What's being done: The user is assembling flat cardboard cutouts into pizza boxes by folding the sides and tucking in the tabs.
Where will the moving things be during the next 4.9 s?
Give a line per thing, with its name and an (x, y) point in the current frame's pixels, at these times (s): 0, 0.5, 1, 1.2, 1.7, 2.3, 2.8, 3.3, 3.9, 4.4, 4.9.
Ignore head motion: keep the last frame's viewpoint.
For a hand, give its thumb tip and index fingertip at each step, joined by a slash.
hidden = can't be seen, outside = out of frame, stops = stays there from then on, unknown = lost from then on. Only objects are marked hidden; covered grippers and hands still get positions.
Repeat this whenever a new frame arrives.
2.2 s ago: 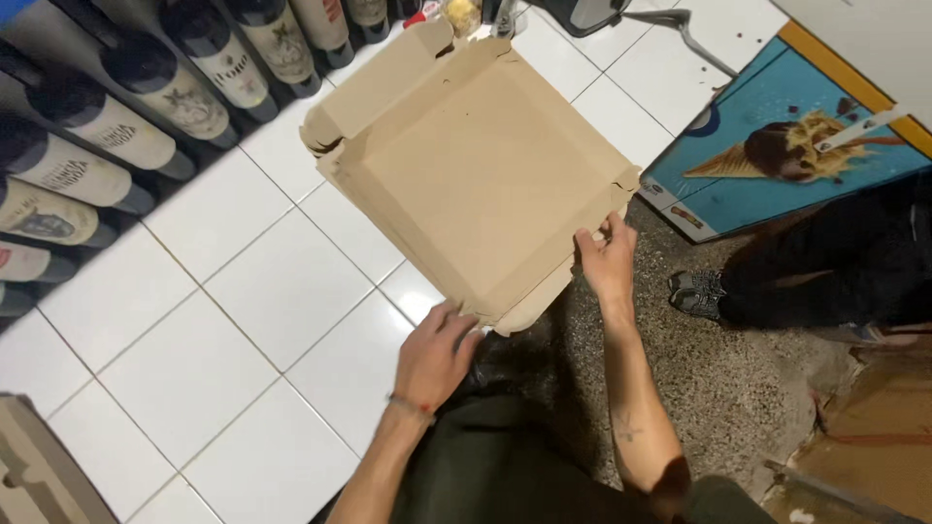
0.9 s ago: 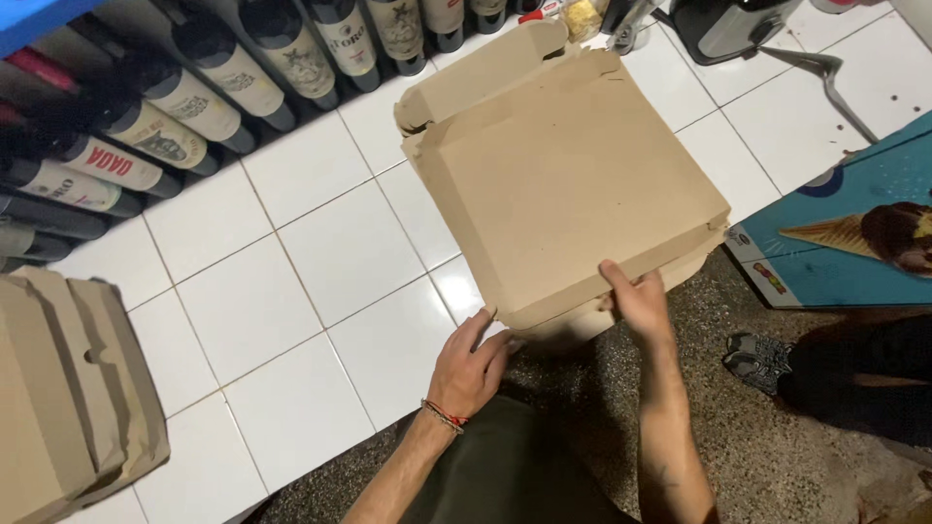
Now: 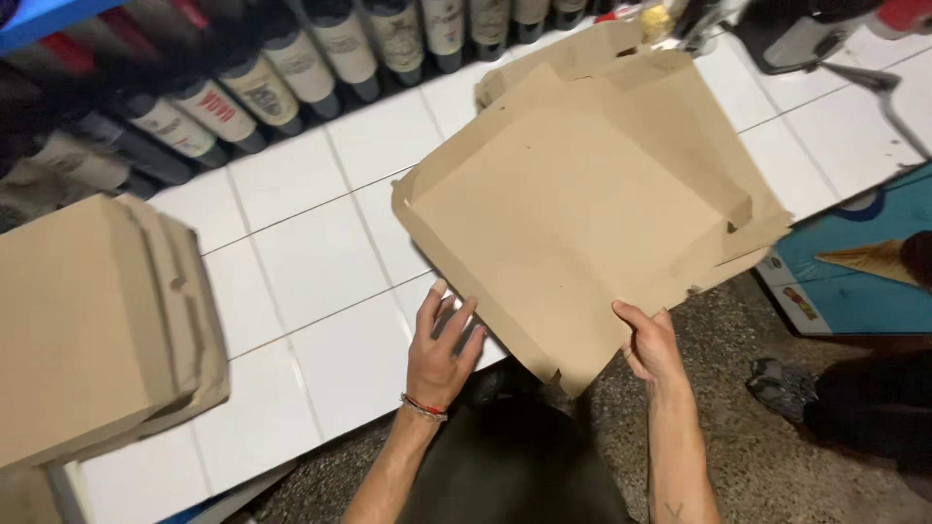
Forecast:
brown cardboard pizza box half: (561, 226) (392, 271) (360, 264) (369, 258) (369, 251) (349, 264) (366, 266) (369, 256) (350, 257) (342, 265) (364, 299)
left hand: (478, 328)/(472, 298) (380, 386)/(378, 369) (395, 368)/(383, 361) (407, 357)/(394, 354) (421, 344)/(411, 345) (418, 360)/(418, 353) (324, 385)/(336, 361) (377, 366)/(367, 358) (396, 359)/(387, 353) (409, 363)/(399, 358) (315, 379)/(332, 362)
right hand: (619, 309)/(624, 292) (486, 314)/(492, 298) (466, 386)/(452, 344) (459, 381)/(455, 369) (462, 347)/(458, 342) (420, 365)/(416, 351) (450, 334)/(452, 295) (412, 382)/(418, 377) (430, 363)/(435, 362) (415, 371)/(420, 358) (469, 337)/(464, 313)

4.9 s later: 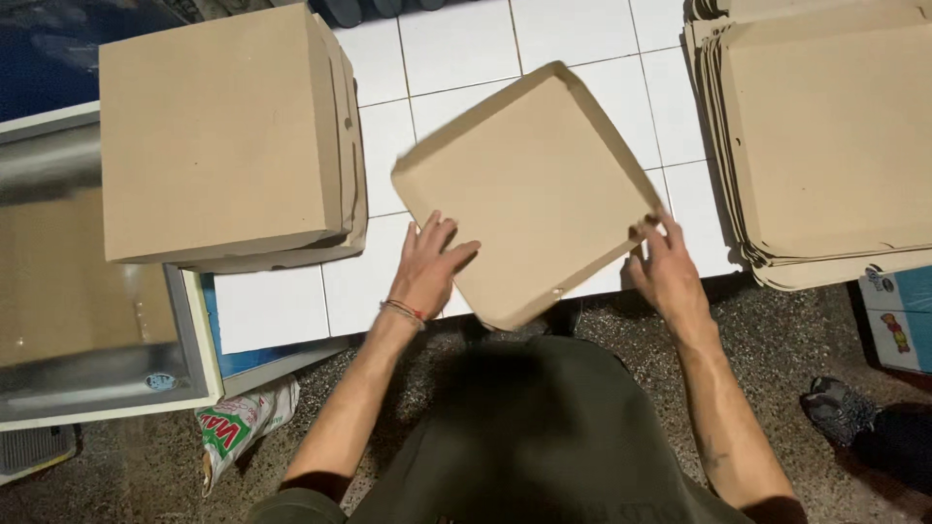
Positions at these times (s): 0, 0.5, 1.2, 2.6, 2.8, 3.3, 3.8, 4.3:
brown cardboard pizza box half: (530, 195) (539, 185) (531, 150) (530, 146) (530, 159) (535, 184) (531, 152) (535, 150)
left hand: (460, 262)/(480, 250) (533, 315)/(529, 305) (543, 259)/(536, 260) (563, 261)/(558, 257) (534, 255)/(532, 251) (507, 298)/(506, 283) (527, 263)/(516, 264) (544, 258)/(536, 260)
right hand: (630, 260)/(629, 236) (561, 321)/(559, 318) (587, 279)/(585, 276) (560, 269)/(557, 255) (595, 265)/(591, 257) (562, 325)/(553, 287) (554, 284)/(555, 286) (565, 267)/(567, 265)

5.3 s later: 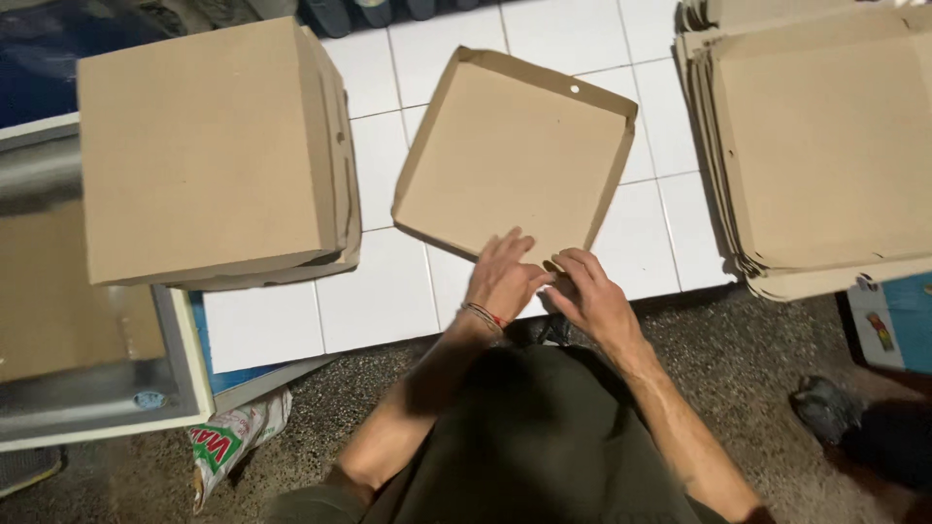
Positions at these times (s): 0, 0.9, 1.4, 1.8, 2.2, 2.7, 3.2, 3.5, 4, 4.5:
brown cardboard pizza box half: (517, 160) (531, 183) (505, 175) (500, 173) (500, 173) (503, 163) (495, 186) (500, 184) (504, 183) (518, 174)
brown cardboard pizza box half: (830, 137) (830, 137) (830, 137) (830, 137) (830, 137) (843, 145) (852, 139) (845, 144) (838, 146) (838, 138)
left hand: (552, 279)/(543, 277) (473, 279)/(466, 254) (469, 309)/(471, 284) (576, 349)/(576, 345) (644, 330)/(620, 330) (603, 242)/(580, 219) (574, 271)/(562, 263) (571, 289)/(566, 274) (576, 304)/(578, 289) (765, 278)/(775, 260)
right hand: (550, 290)/(554, 270) (617, 256)/(624, 245) (573, 268)/(580, 239) (615, 296)/(620, 277) (775, 299)/(778, 279) (761, 282)/(761, 267) (749, 259)/(746, 250) (730, 254)/(739, 245) (737, 252)/(743, 254) (750, 258)/(750, 239)

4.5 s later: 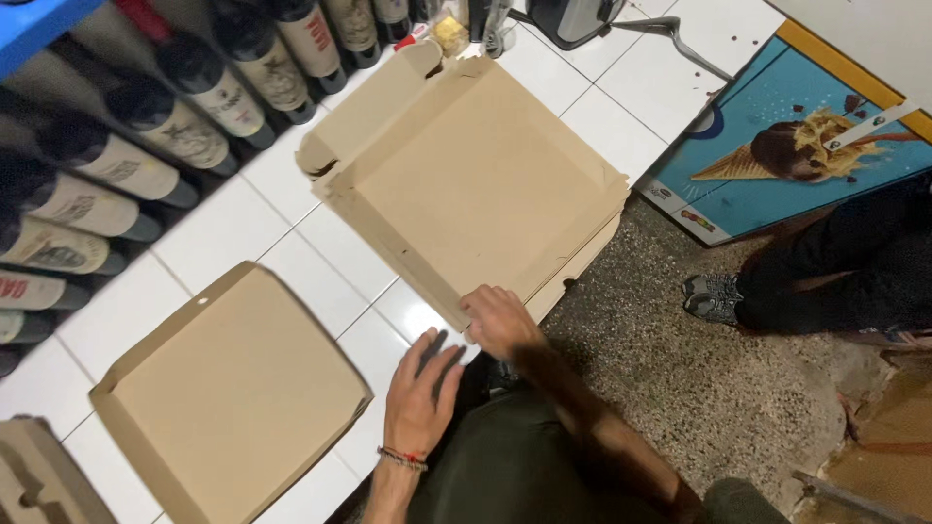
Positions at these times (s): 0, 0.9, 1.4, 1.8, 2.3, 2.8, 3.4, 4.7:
brown cardboard pizza box half: (473, 186) (486, 171) (485, 167) (482, 164) (478, 169) (466, 168) (465, 167) (471, 187)
left hand: (454, 370)/(455, 347) (481, 293)/(475, 286) (486, 294)/(481, 291) (484, 286)/(484, 285) (464, 287)/(467, 281) (473, 280)/(460, 286) (447, 295)/(442, 307) (465, 315)/(452, 324)
right hand: (471, 324)/(461, 308) (514, 292)/(511, 288) (513, 279)/(511, 279) (514, 278)/(512, 280) (496, 265)/(501, 262) (489, 272)/(482, 257) (471, 284)/(460, 272) (502, 300)/(495, 295)

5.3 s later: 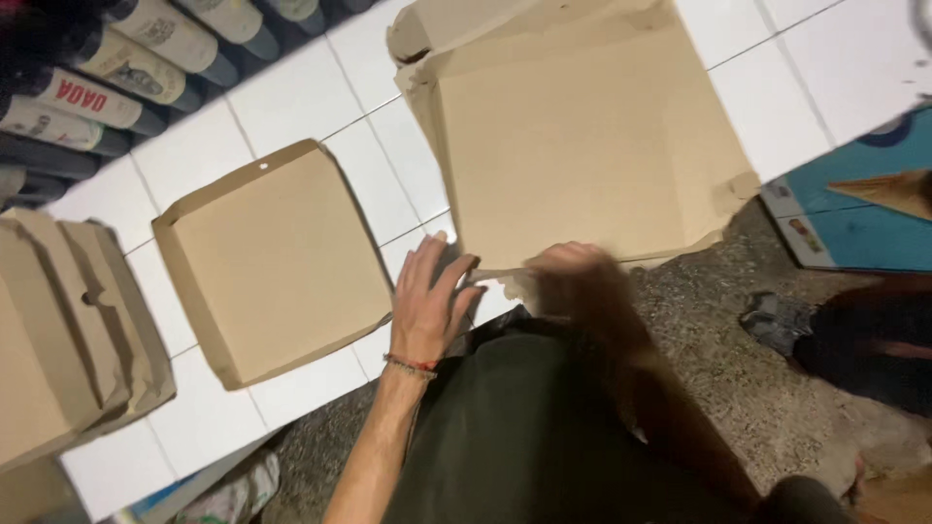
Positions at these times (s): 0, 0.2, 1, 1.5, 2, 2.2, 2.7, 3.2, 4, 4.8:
brown cardboard pizza box half: (582, 148) (553, 169) (555, 161) (569, 152) (568, 130) (568, 132) (566, 138) (568, 155) (549, 191) (514, 158)
left hand: (479, 286)/(472, 255) (473, 303)/(468, 274) (655, 308)/(652, 277) (667, 274)/(666, 266) (660, 258)/(647, 262) (665, 256)/(651, 264) (668, 260)/(636, 261) (680, 288)/(654, 282) (573, 360)/(573, 347) (569, 302)/(561, 289)
right hand: (530, 273)/(530, 271) (489, 289)/(483, 274) (699, 264)/(682, 235) (676, 243)/(676, 237) (675, 230)/(658, 215) (672, 227)/(655, 211) (676, 241)/(659, 230) (677, 274)/(664, 265) (692, 181)/(706, 167) (586, 297)/(579, 268)

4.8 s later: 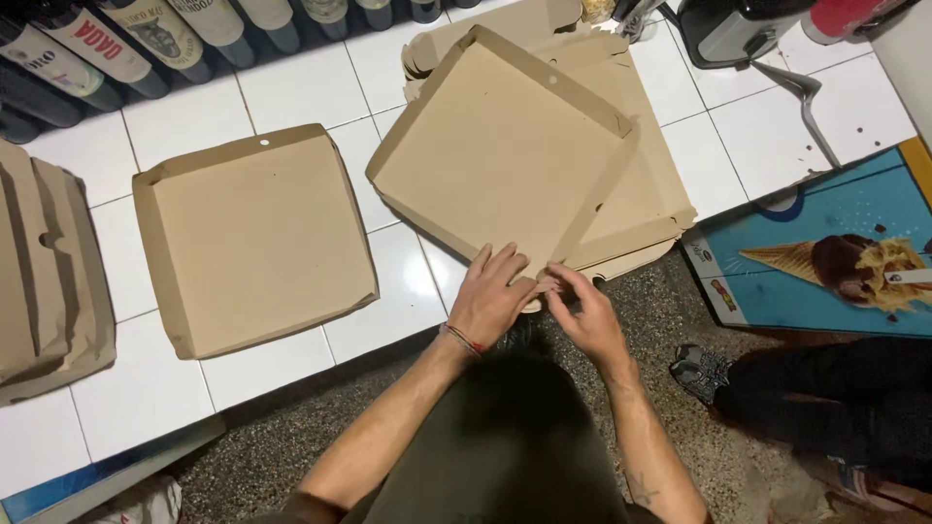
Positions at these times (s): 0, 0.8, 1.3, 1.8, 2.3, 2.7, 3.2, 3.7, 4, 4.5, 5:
brown cardboard pizza box half: (502, 163) (519, 148) (536, 140) (508, 178) (507, 203) (561, 148) (554, 152) (535, 137) (524, 140) (514, 143) (515, 148)
left hand: (536, 295)/(530, 284) (536, 276)/(522, 280) (538, 279)/(519, 275) (499, 302)/(490, 297) (463, 326)/(460, 321) (469, 255)/(460, 232) (604, 271)/(593, 268) (586, 265)/(570, 262) (562, 258)/(546, 266) (544, 264)/(520, 266) (546, 282)/(531, 267)
right hand: (551, 294)/(548, 266) (555, 255)/(554, 255) (553, 262)/(551, 260) (524, 298)/(517, 293) (601, 240)/(626, 236) (646, 227)/(648, 224) (639, 224)/(615, 226) (587, 236)/(583, 237) (567, 243)/(562, 247) (552, 260)/(535, 251) (562, 269)/(544, 256)

